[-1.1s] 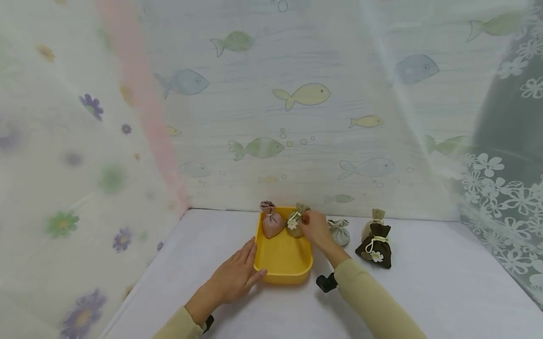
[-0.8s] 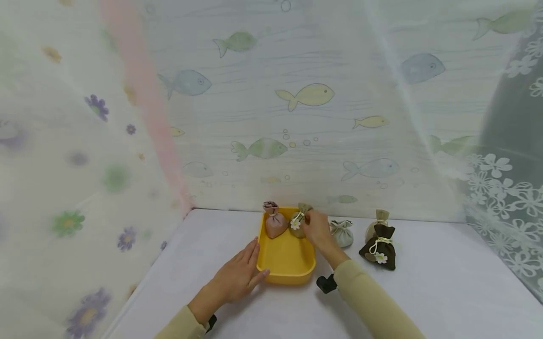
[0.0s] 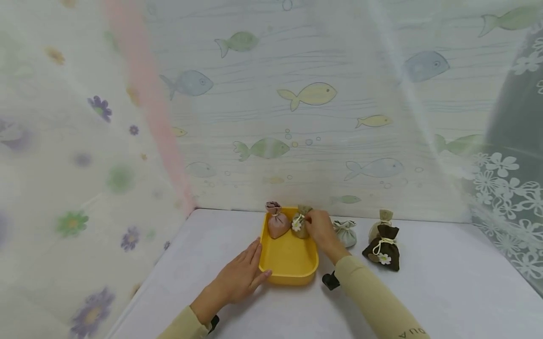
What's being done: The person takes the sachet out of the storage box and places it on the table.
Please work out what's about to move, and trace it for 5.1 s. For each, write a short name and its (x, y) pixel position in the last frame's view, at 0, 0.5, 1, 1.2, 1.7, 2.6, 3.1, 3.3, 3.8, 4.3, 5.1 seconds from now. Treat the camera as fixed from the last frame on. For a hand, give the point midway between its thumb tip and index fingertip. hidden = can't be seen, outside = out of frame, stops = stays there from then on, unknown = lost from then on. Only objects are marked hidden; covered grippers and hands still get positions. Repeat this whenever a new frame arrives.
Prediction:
olive sachet with white flower: (300, 224) (301, 223) (298, 219) (302, 219) (325, 228) (354, 259) stops
right hand: (301, 221) (304, 220) (303, 215) (306, 214) (328, 223) (358, 254) (362, 257) (364, 257) (345, 244) (300, 215) (278, 209)

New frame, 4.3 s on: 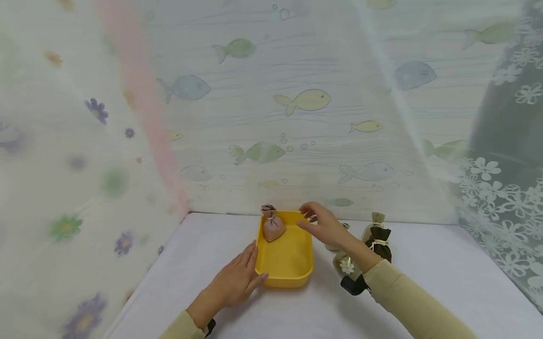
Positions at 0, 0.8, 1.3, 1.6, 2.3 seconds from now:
pink sachet: (273, 225) (273, 225) (273, 228) (274, 227) (316, 222)
right hand: (296, 217) (273, 212) (271, 223) (275, 221) (318, 217)

